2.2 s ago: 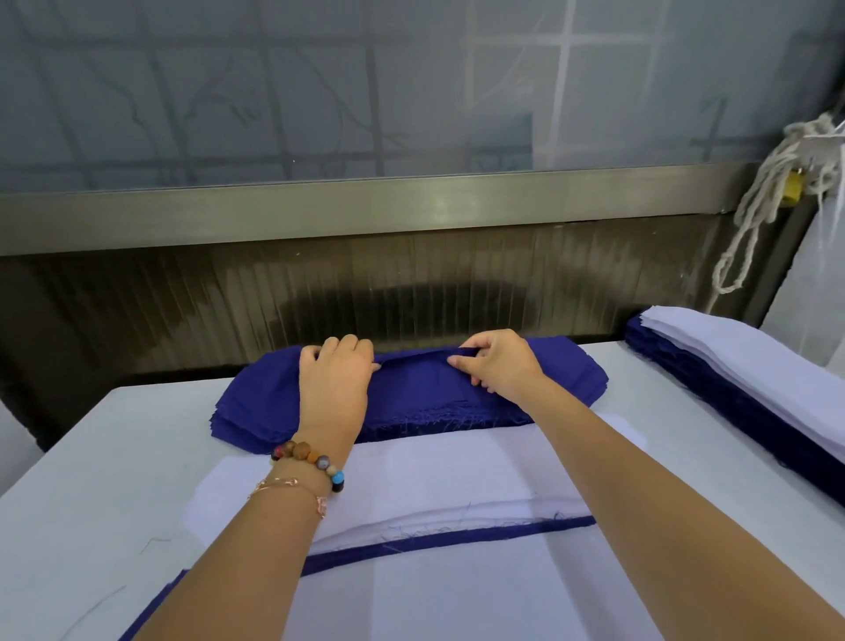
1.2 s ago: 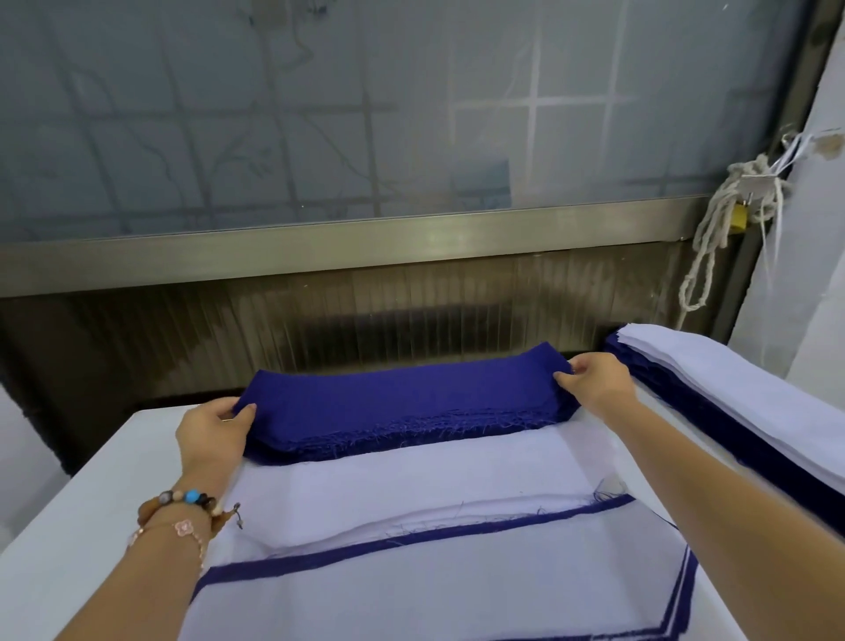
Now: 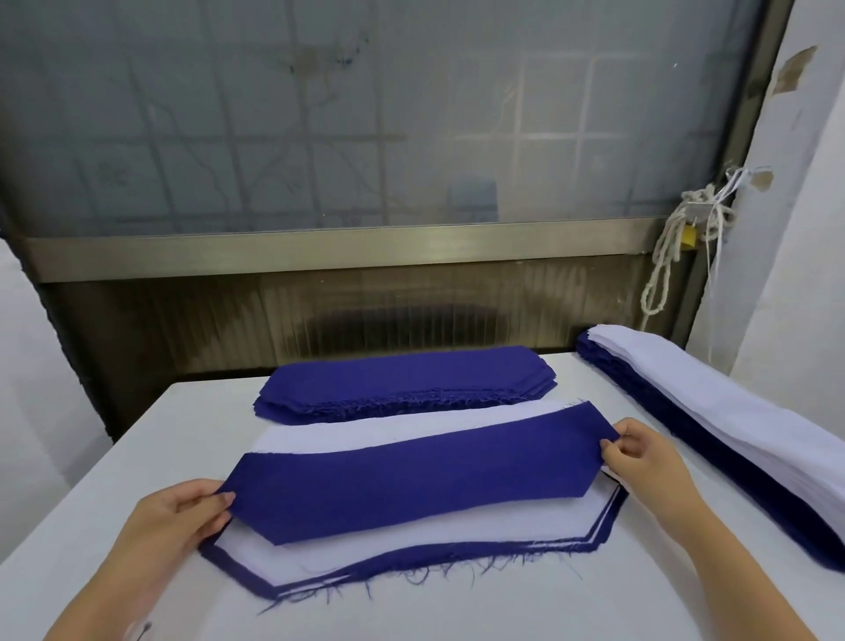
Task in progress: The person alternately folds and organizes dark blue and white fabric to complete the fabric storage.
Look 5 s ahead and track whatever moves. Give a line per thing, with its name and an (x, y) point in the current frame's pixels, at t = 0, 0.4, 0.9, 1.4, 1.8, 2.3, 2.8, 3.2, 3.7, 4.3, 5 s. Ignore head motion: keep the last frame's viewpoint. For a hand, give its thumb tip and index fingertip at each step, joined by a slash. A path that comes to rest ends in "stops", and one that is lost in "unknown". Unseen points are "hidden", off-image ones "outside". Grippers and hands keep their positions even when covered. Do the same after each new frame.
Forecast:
dark blue fabric piece: (420, 476) (418, 500) (420, 508) (420, 516) (420, 519) (420, 518) (419, 520) (419, 519) (419, 520) (421, 527) (421, 527)
left hand: (228, 499)/(236, 495) (219, 524)/(225, 530) (235, 502)/(236, 512) (226, 520)/(220, 532) (239, 510)/(222, 535) (240, 511)/(231, 528) (239, 517)/(227, 532) (232, 513)/(242, 498) (276, 549)/(275, 516) (331, 422)/(340, 414) (390, 354)/(385, 345)
right hand: (601, 445)/(606, 455) (605, 471)/(615, 476) (588, 446)/(591, 456) (604, 474)/(611, 476) (589, 458)/(605, 477) (587, 461)/(604, 474) (589, 464)/(605, 476) (590, 461)/(591, 456) (548, 498)/(556, 489) (486, 415)/(479, 414) (407, 362)/(408, 347)

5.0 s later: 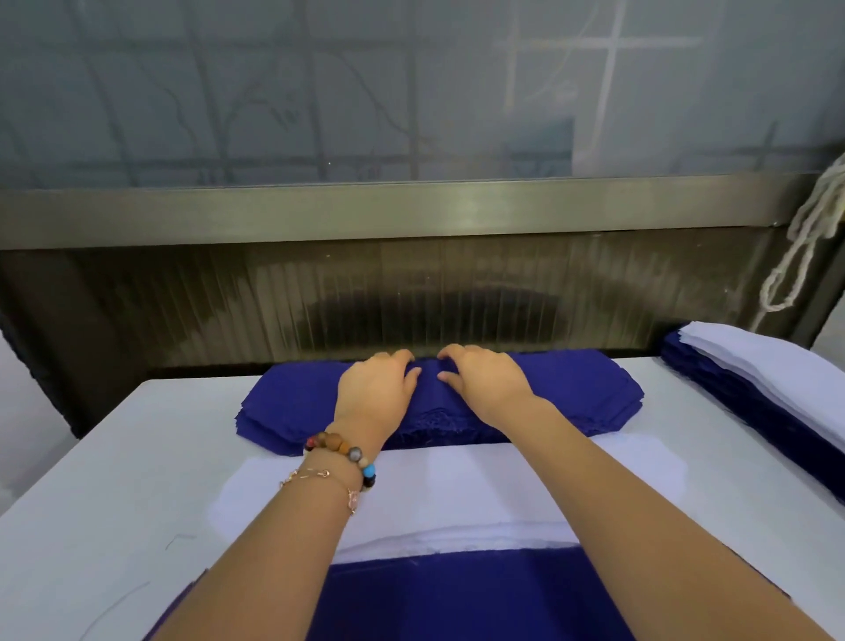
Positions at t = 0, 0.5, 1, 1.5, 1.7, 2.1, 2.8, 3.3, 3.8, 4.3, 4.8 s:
left hand: (417, 358)/(410, 343) (424, 365)/(412, 362) (427, 371)/(423, 351) (429, 369)/(422, 354) (416, 364)/(412, 357) (412, 353)/(406, 351) (411, 357)/(407, 355) (413, 359)/(413, 345) (418, 360)/(413, 352) (349, 378)/(342, 368) (289, 383)/(278, 390)
right hand: (438, 368)/(440, 346) (438, 371)/(444, 368) (440, 372)/(446, 365) (442, 372)/(441, 351) (442, 372)/(443, 348) (442, 375)/(440, 351) (444, 369)/(448, 348) (458, 355)/(460, 354) (447, 361)/(454, 359) (535, 376)/(546, 356) (600, 372)/(615, 374)

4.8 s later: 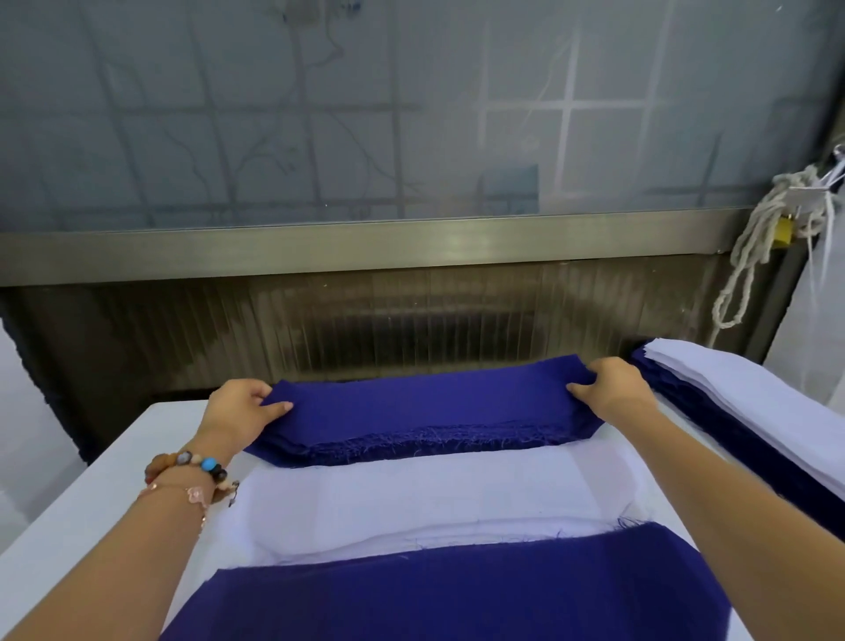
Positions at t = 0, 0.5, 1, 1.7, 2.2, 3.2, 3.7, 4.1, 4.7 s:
dark blue fabric piece: (428, 402) (426, 393) (432, 459) (446, 581) (446, 606) stops
left hand: (289, 402)/(279, 409) (259, 396)/(259, 396) (224, 471)/(229, 472) (188, 611)/(193, 606) (195, 622)/(206, 600) (196, 598)/(204, 607) (194, 616)/(207, 616) outside/(226, 627) (247, 597)/(237, 632)
right hand: (571, 386)/(585, 387) (593, 369)/(593, 377) (637, 440)/(632, 454) (700, 541)/(695, 555) (700, 564)/(687, 562) (694, 557)/(685, 543) (698, 561)/(681, 553) (658, 565)/(652, 562) (615, 546)/(637, 569)

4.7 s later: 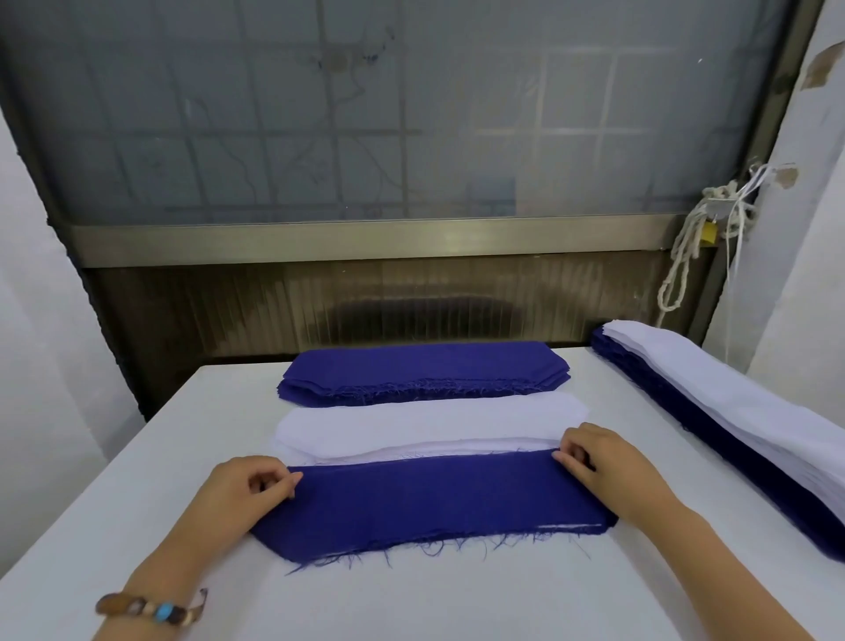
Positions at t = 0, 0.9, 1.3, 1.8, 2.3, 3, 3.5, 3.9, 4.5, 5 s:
dark blue fabric piece: (433, 497) (438, 514) stops
left hand: (298, 480)/(294, 498) (419, 414)/(422, 409) (415, 411)/(417, 408) (419, 412)/(423, 403) (418, 405)/(419, 399) (420, 402)/(419, 390) (410, 405)/(406, 408) (386, 412)/(377, 402) (359, 416)/(346, 409) (309, 413)/(288, 403)
right hand: (555, 453)/(568, 466) (438, 411)/(438, 409) (438, 410)/(436, 407) (441, 409)/(434, 393) (443, 409)/(438, 406) (442, 407)/(435, 393) (437, 407)/(436, 396) (461, 405)/(460, 395) (539, 402)/(548, 396) (562, 405)/(580, 409)

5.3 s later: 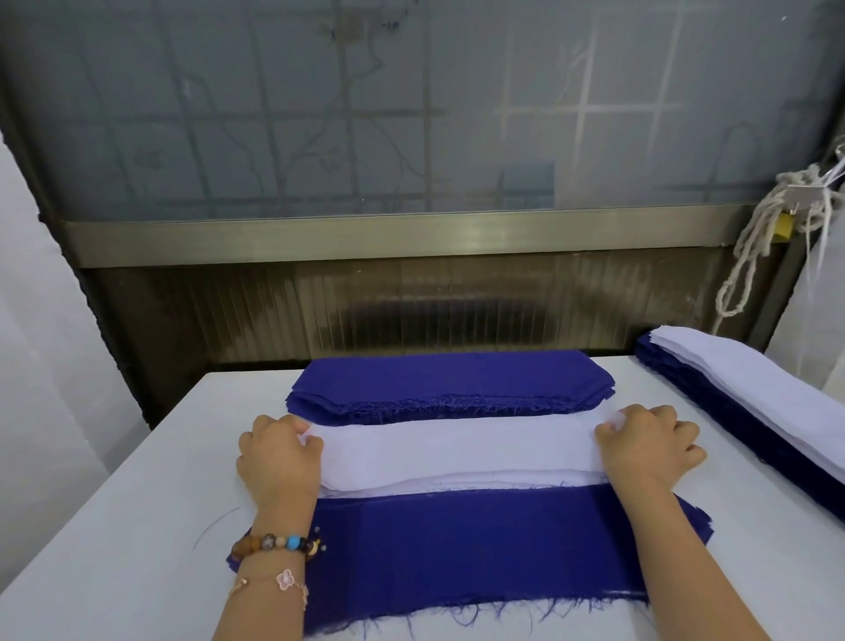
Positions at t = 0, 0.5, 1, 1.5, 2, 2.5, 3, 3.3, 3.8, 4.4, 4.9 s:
white fabric piece: (459, 447) (458, 441) (464, 465) (464, 521) (468, 526) (466, 531) stops
left hand: (305, 436)/(297, 429) (298, 420)/(301, 417) (275, 464)/(278, 458) (266, 524)/(271, 521) (268, 519)/(274, 506) (269, 520)/(271, 516) (264, 515)/(265, 517) (267, 523)/(266, 521) (251, 542)/(271, 526) (311, 561)/(310, 539) (314, 561)/(312, 532)
right hand: (618, 426)/(633, 420) (633, 416)/(626, 402) (658, 441)/(651, 432) (673, 483)/(659, 478) (668, 485)/(667, 482) (669, 509)/(669, 503) (675, 507)/(672, 495) (674, 507)/(674, 495) (677, 503)/(671, 501) (613, 520)/(621, 524) (616, 517)/(619, 524)

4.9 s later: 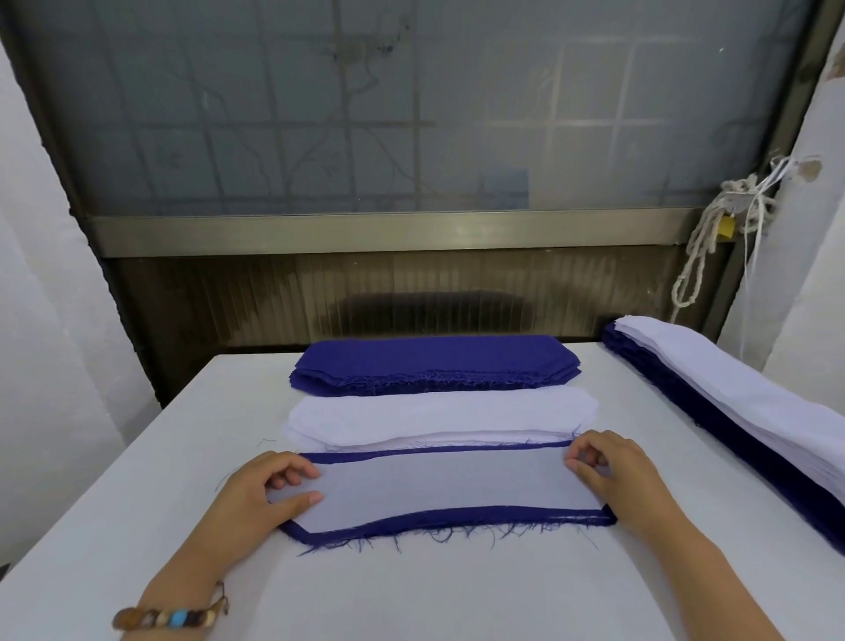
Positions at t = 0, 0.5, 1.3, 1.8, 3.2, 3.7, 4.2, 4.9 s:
left hand: (317, 500)/(316, 475) (437, 481)/(433, 481) (432, 399)/(431, 382) (432, 398)/(435, 386) (430, 415)/(425, 414) (415, 401)/(400, 391) (370, 404)/(359, 395) (337, 396)/(321, 397)
right hand: (570, 467)/(571, 470) (456, 477)/(456, 474) (452, 398)/(447, 385) (451, 398)/(448, 388) (453, 396)/(451, 380) (477, 391)/(468, 377) (532, 397)/(539, 391) (581, 399)/(600, 403)

